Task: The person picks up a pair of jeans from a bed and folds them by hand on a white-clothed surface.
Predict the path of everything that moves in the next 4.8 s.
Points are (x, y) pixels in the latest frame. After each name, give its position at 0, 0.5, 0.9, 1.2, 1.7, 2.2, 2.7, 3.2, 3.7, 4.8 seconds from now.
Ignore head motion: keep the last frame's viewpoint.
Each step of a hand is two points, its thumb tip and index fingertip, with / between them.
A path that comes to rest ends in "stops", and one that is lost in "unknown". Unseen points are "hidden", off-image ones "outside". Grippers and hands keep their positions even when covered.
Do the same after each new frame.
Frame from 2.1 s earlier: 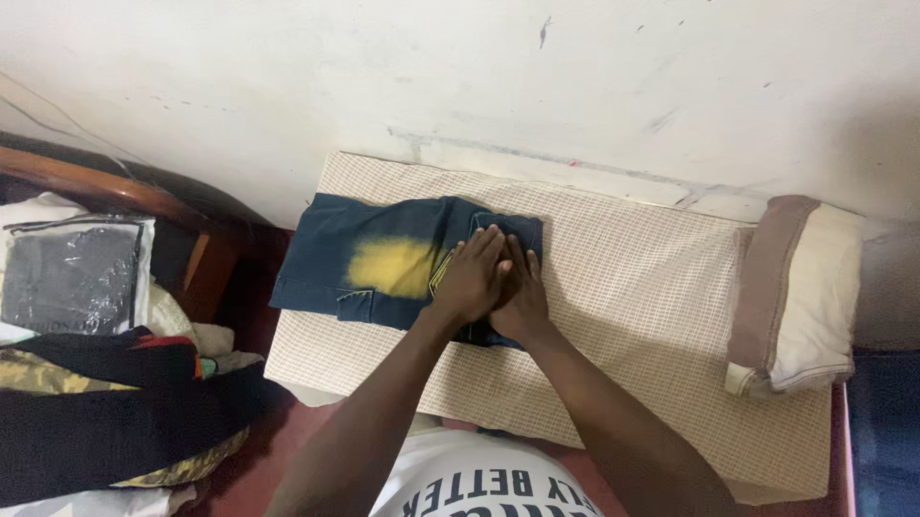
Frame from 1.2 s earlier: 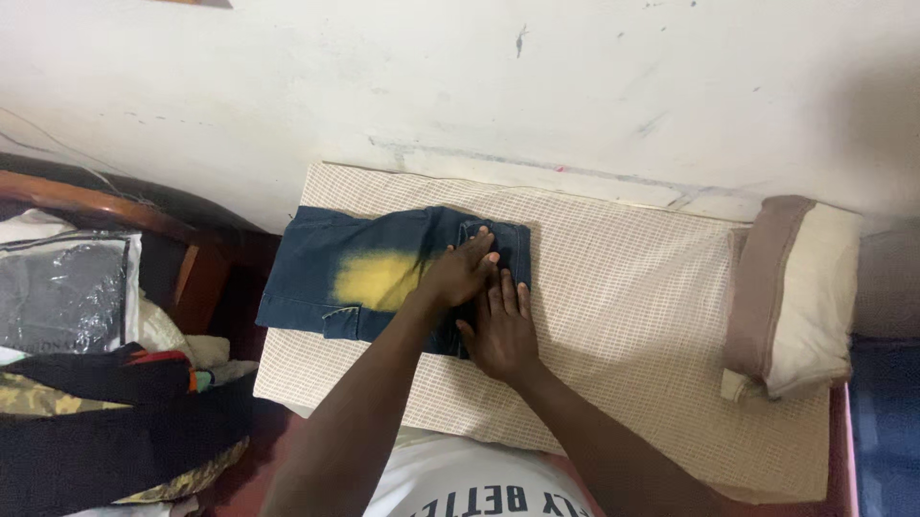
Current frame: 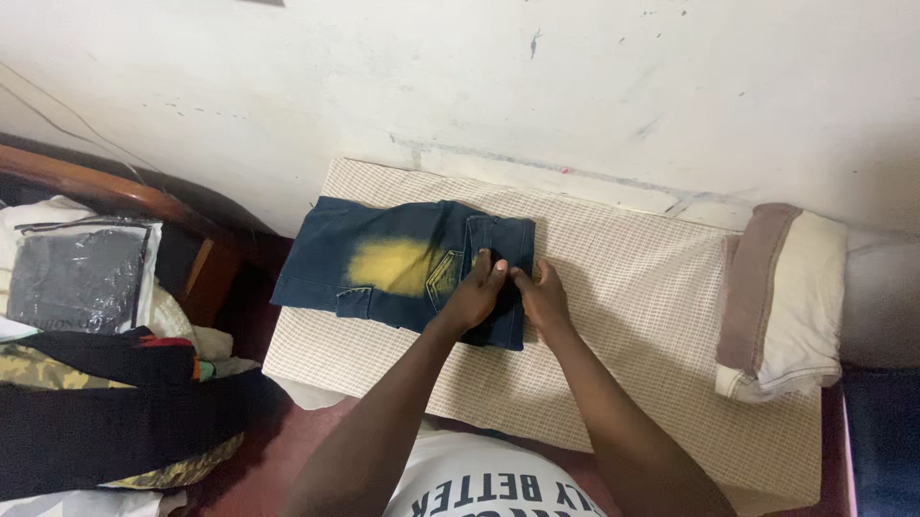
dark blue jeans with yellow patches: (407, 267) (391, 268) (384, 267) (379, 266) (384, 264) (388, 264) (391, 265) (392, 262) (382, 261) (380, 259)
left hand: (503, 263)/(482, 251) (469, 242)/(472, 246) (443, 235)/(469, 251) (426, 242)/(440, 255) (428, 295)/(396, 261) (423, 305)/(405, 273) (434, 305)/(407, 273) (441, 310)/(411, 273) (443, 340)/(405, 272) (432, 350)/(404, 268)
right hand: (512, 267)/(543, 262) (484, 258)/(504, 251) (459, 262)/(479, 235) (435, 265)/(452, 231) (424, 263)/(431, 230) (421, 268)/(429, 229) (423, 266)/(432, 228) (422, 263)/(431, 225) (416, 262)/(424, 225) (408, 258)/(422, 222)

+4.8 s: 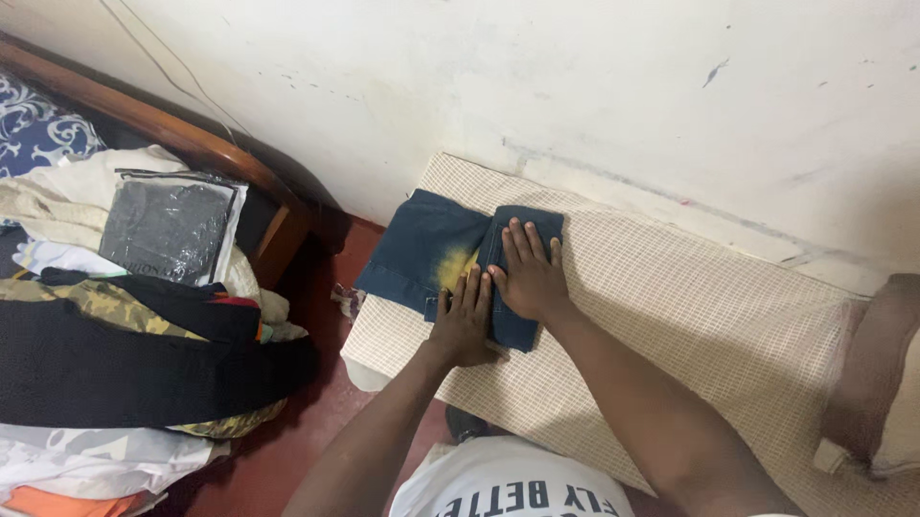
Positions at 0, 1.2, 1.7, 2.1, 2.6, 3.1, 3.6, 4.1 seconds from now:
dark blue jeans with yellow patches: (463, 263) (463, 263) (454, 260) (452, 259) (458, 253) (469, 256) (479, 262) (502, 271)
left hand: (504, 363)/(485, 275) (530, 326)/(476, 271) (526, 324)/(466, 269) (520, 322)/(458, 263) (529, 318)/(460, 248) (545, 321)/(471, 249) (563, 322)/(493, 249) (591, 353)/(536, 267)
right hand: (493, 266)/(509, 230) (526, 253)/(539, 248) (502, 252)/(519, 252) (501, 254)/(500, 254) (506, 244)/(505, 236) (520, 247)/(518, 240) (545, 255)/(536, 245) (590, 270)/(582, 261)

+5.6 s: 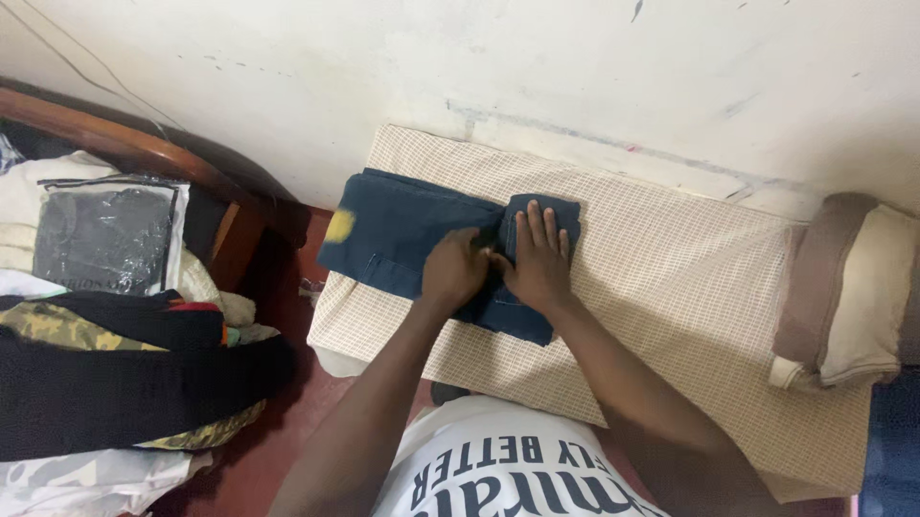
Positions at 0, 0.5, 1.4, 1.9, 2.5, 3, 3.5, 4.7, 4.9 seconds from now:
left hand: (486, 249)/(478, 235) (483, 216)/(476, 208) (485, 258)/(469, 229) (477, 257)/(460, 227) (471, 273)/(453, 241) (518, 278)/(508, 257) (528, 287)/(515, 269) (540, 291)/(517, 272) (538, 289)/(517, 275)
right hand: (494, 256)/(522, 210) (491, 270)/(507, 215) (487, 265)/(509, 219) (487, 266)/(506, 222) (486, 264)/(505, 219) (498, 290)/(514, 234) (487, 314)/(518, 244) (546, 264)/(574, 230) (551, 254)/(591, 226)

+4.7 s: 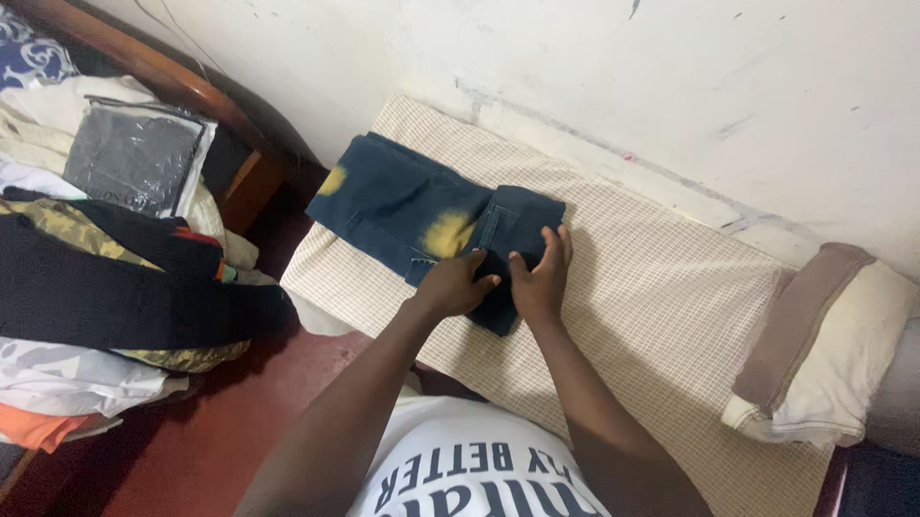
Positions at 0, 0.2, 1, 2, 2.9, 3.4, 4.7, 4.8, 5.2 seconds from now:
dark blue jeans with yellow patches: (438, 225) (439, 226) (433, 220) (403, 213) (397, 211) (398, 207) (399, 206) (399, 205) (391, 207)
left hand: (499, 278)/(483, 257) (497, 275)/(482, 260) (513, 306)/(479, 252) (445, 275)/(440, 243) (422, 264)/(393, 239) (444, 256)/(404, 212) (433, 257)/(397, 224) (434, 258)/(397, 225) (431, 259)/(391, 217)
right hand: (514, 255)/(548, 229) (521, 248)/(566, 229) (504, 235)/(541, 225) (450, 203)/(496, 181) (476, 150)/(485, 135) (458, 154)/(472, 150) (486, 129)/(490, 148) (484, 124)/(494, 142) (460, 135)/(470, 125)

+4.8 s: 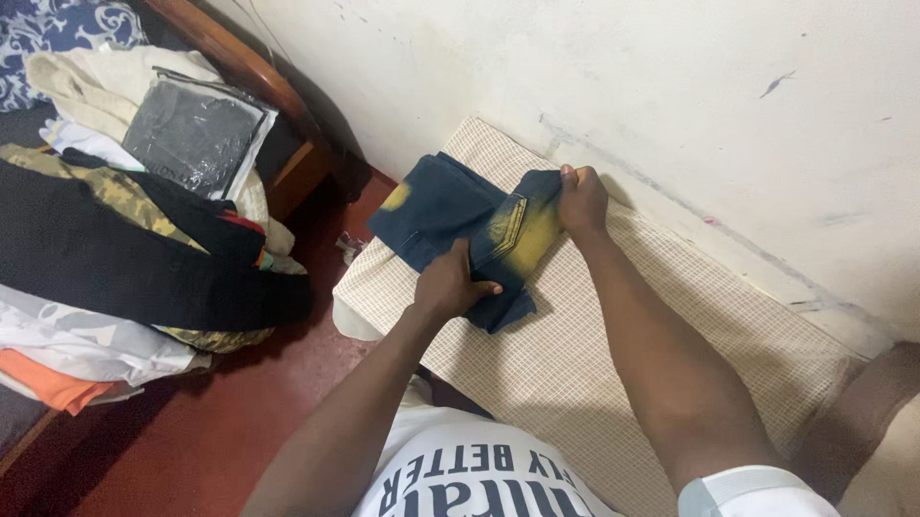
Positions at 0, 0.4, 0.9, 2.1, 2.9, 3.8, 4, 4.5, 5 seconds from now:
left hand: (503, 293)/(467, 253) (500, 293)/(462, 244) (494, 287)/(458, 234) (477, 282)/(483, 244) (480, 282)/(480, 245) (500, 310)/(487, 250) (498, 320)/(486, 254) (499, 311)/(478, 243) (484, 298)/(475, 237)
right hand: (565, 166)/(570, 184) (549, 177)/(560, 169) (494, 222)/(496, 201) (481, 225)/(484, 199) (488, 239)/(485, 206) (500, 245)/(506, 209) (505, 242)/(527, 203) (528, 219)/(546, 190) (528, 243)/(509, 202)

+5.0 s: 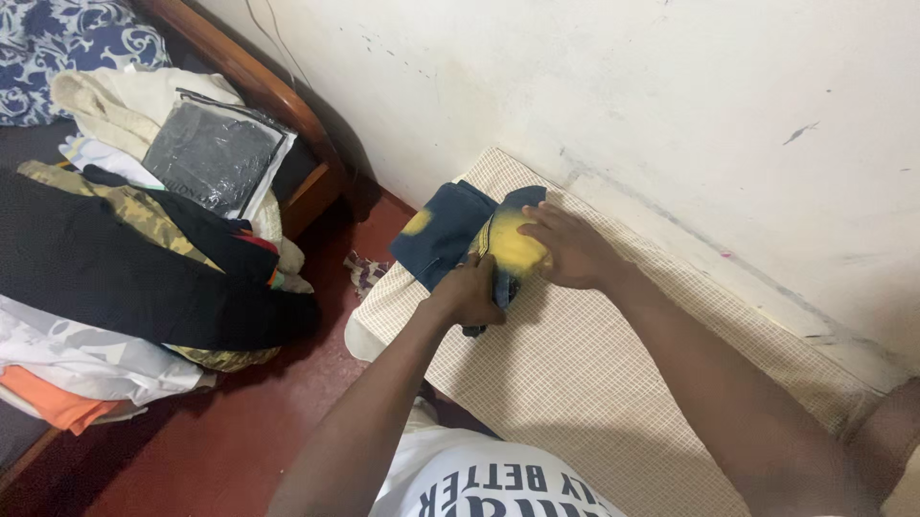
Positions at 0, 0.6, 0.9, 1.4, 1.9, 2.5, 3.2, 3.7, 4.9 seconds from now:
dark blue jeans with yellow patches: (469, 250) (457, 237) (454, 234) (459, 239) (444, 232) (449, 222) (372, 191) (401, 184) (607, 325)
left hand: (497, 322)/(487, 261) (466, 297)/(471, 249) (458, 284)/(468, 246) (447, 242)/(439, 229) (467, 271)/(424, 215) (438, 251)/(424, 224) (363, 215)/(364, 195) (395, 214)/(388, 189) (661, 360)/(635, 339)
right hand: (540, 268)/(522, 228) (516, 238)/(500, 205) (504, 225)/(489, 194) (495, 223)/(484, 200) (472, 211)/(476, 171) (473, 201)/(494, 212) (380, 199)/(404, 191) (416, 196)/(425, 178) (667, 346)/(665, 331)

